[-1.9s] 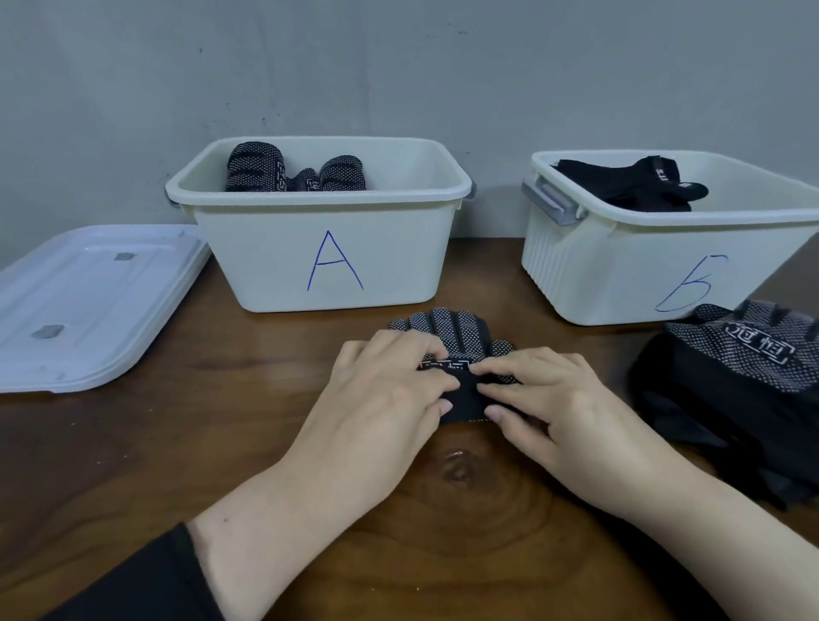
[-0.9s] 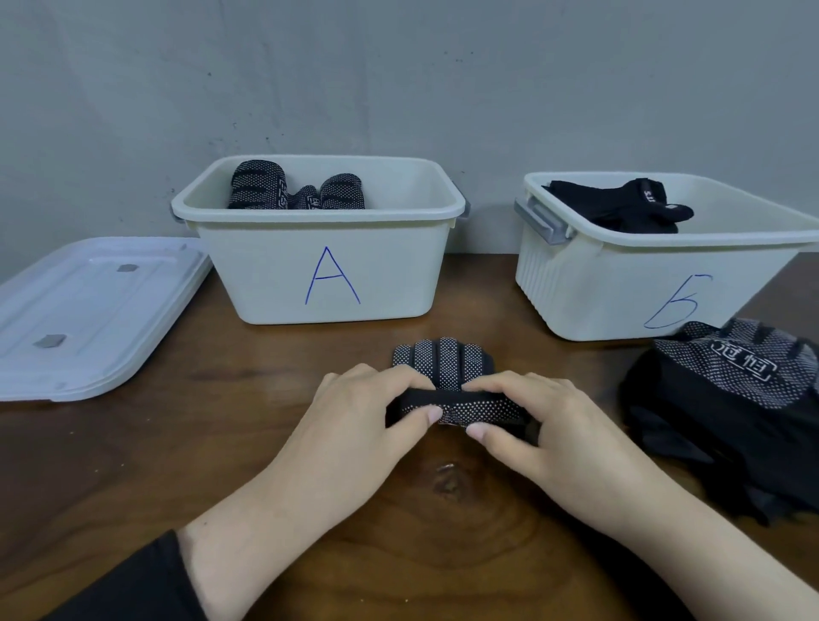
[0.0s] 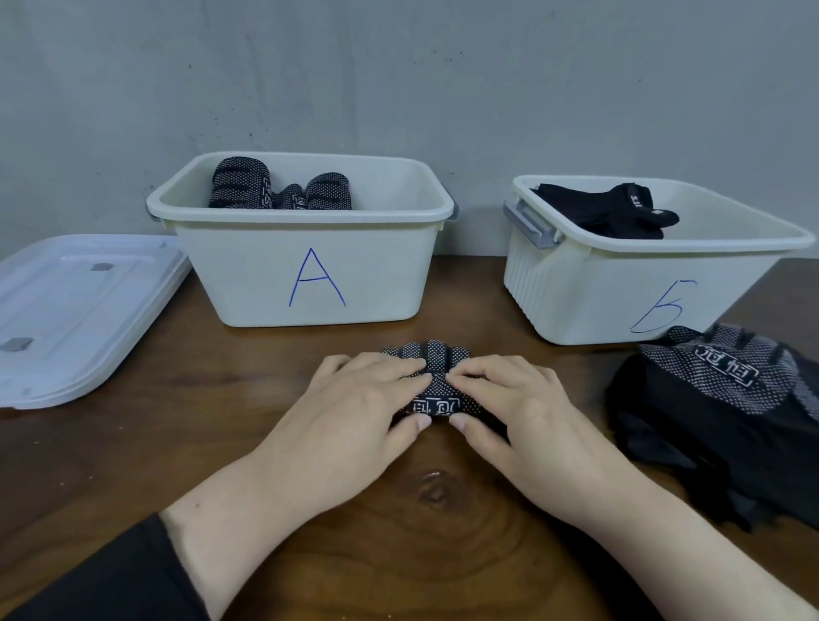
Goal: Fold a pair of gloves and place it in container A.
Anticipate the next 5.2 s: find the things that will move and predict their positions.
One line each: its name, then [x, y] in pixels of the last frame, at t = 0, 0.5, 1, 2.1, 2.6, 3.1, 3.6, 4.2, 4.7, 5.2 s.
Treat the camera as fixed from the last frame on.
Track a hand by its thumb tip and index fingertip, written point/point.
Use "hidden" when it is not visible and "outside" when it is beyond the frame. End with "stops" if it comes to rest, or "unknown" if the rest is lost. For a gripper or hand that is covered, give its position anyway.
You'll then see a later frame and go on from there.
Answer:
pair of black dotted gloves: [438, 384] [437, 387] [442, 410] [421, 397] [334, 118] [288, 189] [290, 182] stops
left hand: [428, 414]/[434, 377] [420, 412]/[432, 362] [414, 396]/[418, 366] [275, 312]/[309, 287] [198, 258]/[190, 197] [202, 256]/[199, 202] [215, 270]/[227, 228] [505, 363]/[515, 323] [553, 383]/[565, 349] [541, 388]/[550, 354]
right hand: [456, 411]/[442, 380] [462, 407]/[447, 377] [467, 396]/[449, 388] [423, 380]/[415, 381] [344, 101]/[334, 103] [295, 182]/[303, 179] [297, 79]/[305, 111] [538, 443]/[525, 440] [644, 414]/[661, 384] [725, 386]/[701, 388]

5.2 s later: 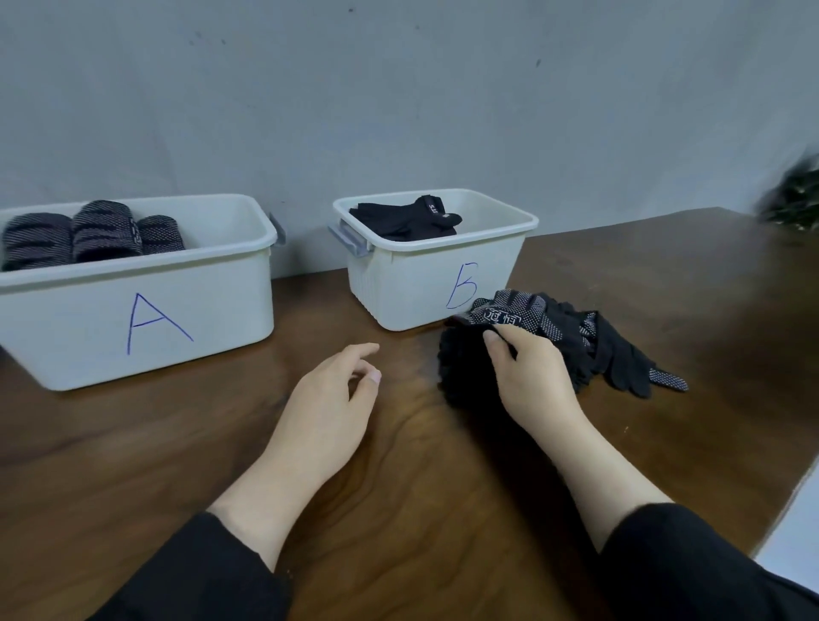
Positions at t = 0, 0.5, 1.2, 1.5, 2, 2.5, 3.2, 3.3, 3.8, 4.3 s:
black dotted knit glove: [493, 335] [443, 367] [268, 406] [270, 413] [290, 409] stops
black dotted knit glove: hidden hidden hidden hidden hidden hidden [538, 272] [520, 300] [403, 302] [315, 293]
left hand: [372, 365]/[378, 338] [292, 348]/[298, 323] [194, 378]/[207, 357] [288, 422]/[302, 395] [306, 444]/[324, 423] [400, 415]/[409, 393] [347, 398]/[357, 375] [320, 387]/[329, 366] [234, 382]/[250, 365] [220, 374]/[232, 357]
right hand: [493, 330]/[485, 336] [439, 255]/[429, 243] [360, 415]/[361, 420] [335, 444]/[328, 448] [350, 436]/[342, 443] [499, 391]/[500, 364] [568, 232]/[560, 249] [552, 208]/[541, 205] [447, 253]/[413, 257] [326, 215]/[332, 220]

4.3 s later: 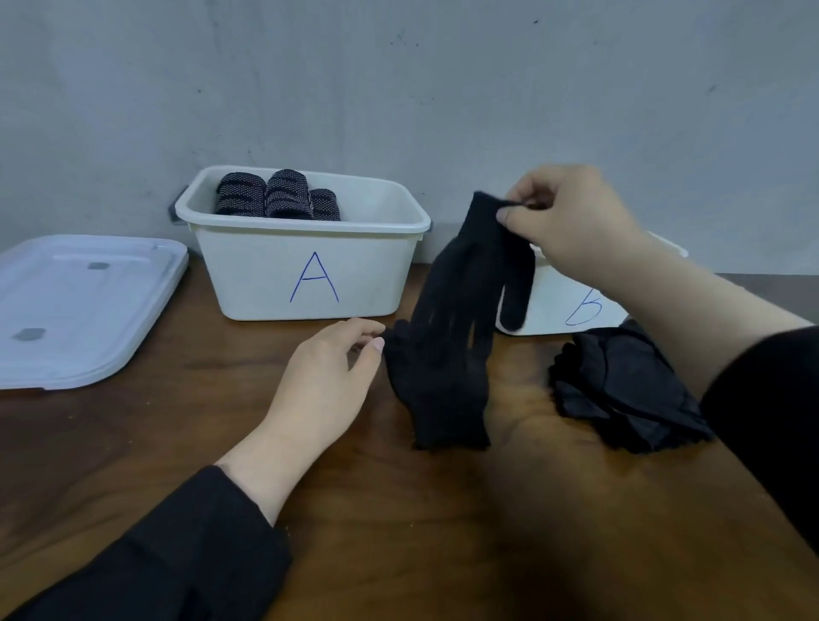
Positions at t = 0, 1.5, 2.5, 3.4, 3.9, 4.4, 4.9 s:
black dotted knit glove: [442, 391] [435, 442] hidden hidden hidden hidden hidden
black dotted knit glove: [471, 282] [448, 373] [442, 374] [436, 366] [432, 363] [432, 364] [440, 369]
left hand: [373, 335]/[381, 323] [452, 405]/[449, 416] [449, 415]/[447, 419] [422, 385]/[431, 346] [426, 381]/[434, 365] [436, 400]/[437, 363] [430, 376]/[434, 369]
right hand: [500, 211]/[507, 217] [469, 436]/[467, 378] [471, 432]/[462, 410] [460, 391]/[468, 359] [453, 388]/[442, 381] [458, 392]/[443, 371] [463, 378]/[453, 373]

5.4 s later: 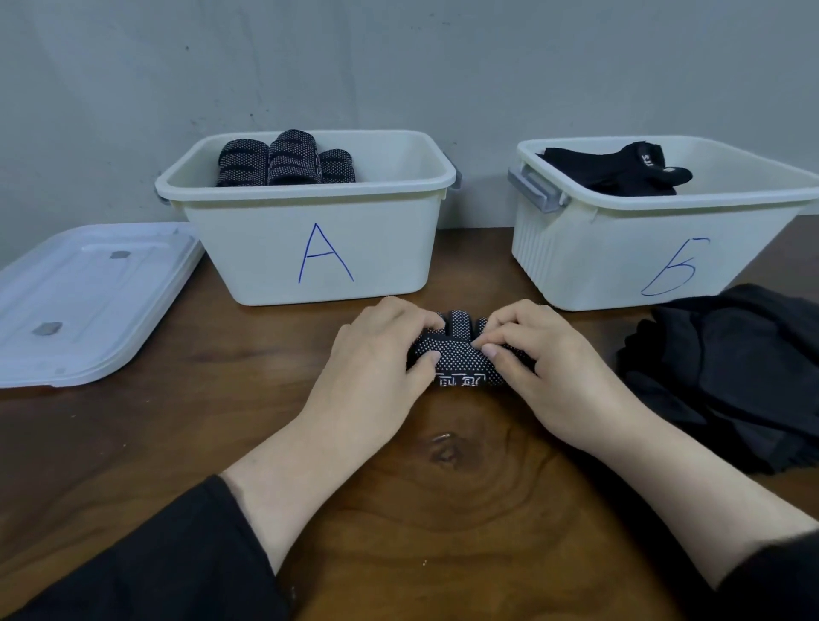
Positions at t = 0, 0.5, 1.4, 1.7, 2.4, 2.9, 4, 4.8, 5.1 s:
black dotted knit glove: [457, 356] [461, 355] [456, 376] [474, 382] [419, 163] [340, 139] [336, 156] stops
left hand: [432, 350]/[440, 327] [453, 377]/[455, 329] [432, 357]/[442, 346] [435, 358]/[444, 343] [247, 236]/[241, 197] [239, 226]/[225, 179] [244, 232]/[251, 200] [546, 357]/[563, 338] [572, 383]/[583, 347]
right hand: [486, 350]/[473, 350] [479, 383]/[465, 339] [473, 353]/[463, 358] [443, 375]/[431, 347] [412, 162]/[425, 176] [344, 138]/[342, 134] [375, 58]/[378, 100] [632, 375]/[621, 372] [690, 387]/[701, 360]

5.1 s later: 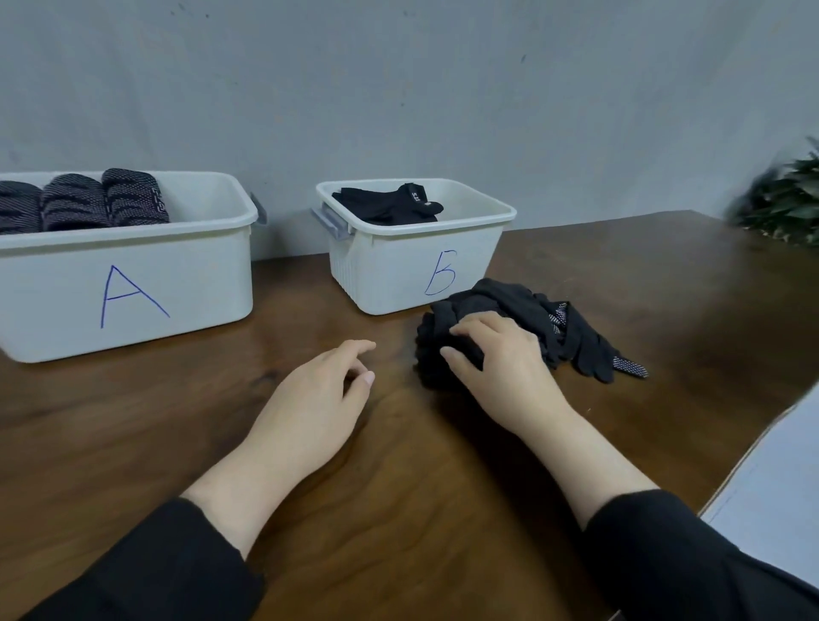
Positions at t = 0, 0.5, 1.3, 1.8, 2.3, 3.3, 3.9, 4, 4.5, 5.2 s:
black fingerless glove: [473, 320] [467, 335] [355, 367] [176, 331] [216, 392] [245, 372] stops
black fingerless glove: hidden hidden hidden hidden hidden [463, 348] [411, 304] [413, 305] [437, 302] [353, 381]
black fingerless glove: hidden hidden hidden hidden hidden hidden [371, 454] [371, 454] [395, 461] [255, 333]
left hand: [367, 365]/[374, 337] [374, 367]/[380, 337] [322, 326]/[347, 331] [155, 336]/[175, 323] [232, 402]/[240, 412] [328, 415]/[335, 406] [288, 398]/[295, 385] [312, 428]/[322, 390] [376, 506]/[372, 430] [265, 365]/[225, 298]
right hand: [447, 351]/[454, 332] [480, 345]/[480, 352] [403, 294]/[395, 316] [275, 310]/[258, 298] [278, 429]/[263, 400] [473, 377]/[473, 370] [460, 267]/[449, 292] [463, 268]/[450, 293] [478, 271]/[467, 289] [342, 364]/[342, 356]

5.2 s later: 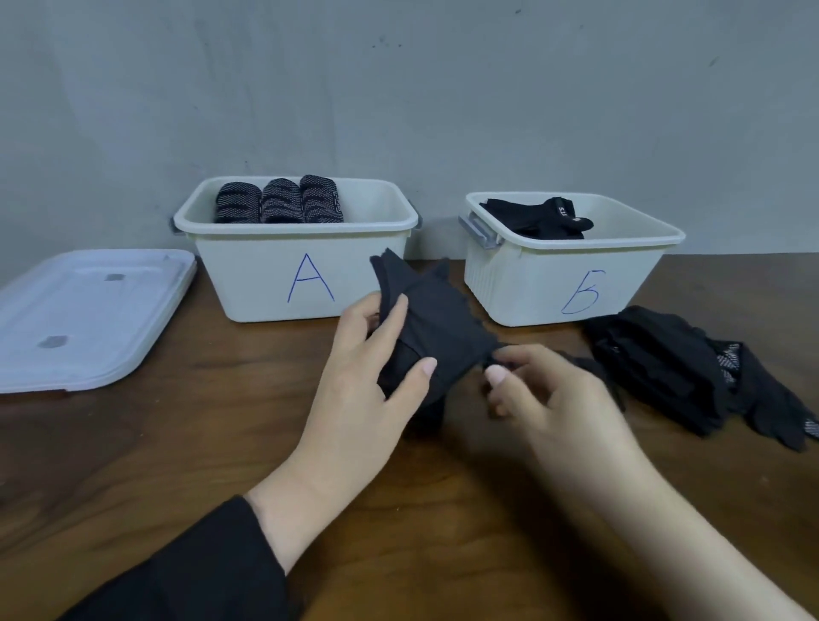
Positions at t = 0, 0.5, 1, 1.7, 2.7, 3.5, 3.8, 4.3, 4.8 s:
black fingerless glove: [591, 374] [591, 374] [591, 374] [474, 363] [345, 266] [301, 347] [279, 338] [296, 346] [296, 346]
black fingerless glove: [429, 327] [391, 360] [315, 359] [295, 381] stops
left hand: [426, 357]/[400, 293] [410, 424]/[404, 385] [354, 412]/[342, 375] [372, 413]/[377, 392] [220, 319]/[238, 307] [299, 371]/[289, 372] [361, 374]/[361, 367] [543, 386]/[540, 359] [541, 388]/[542, 361]
right hand: [493, 369]/[490, 361] [419, 394]/[420, 365] [472, 376]/[450, 356] [486, 410]/[477, 389] [385, 282]/[362, 265] [333, 403]/[331, 345] [394, 383]/[388, 353] [604, 376]/[603, 361] [667, 340]/[666, 341]

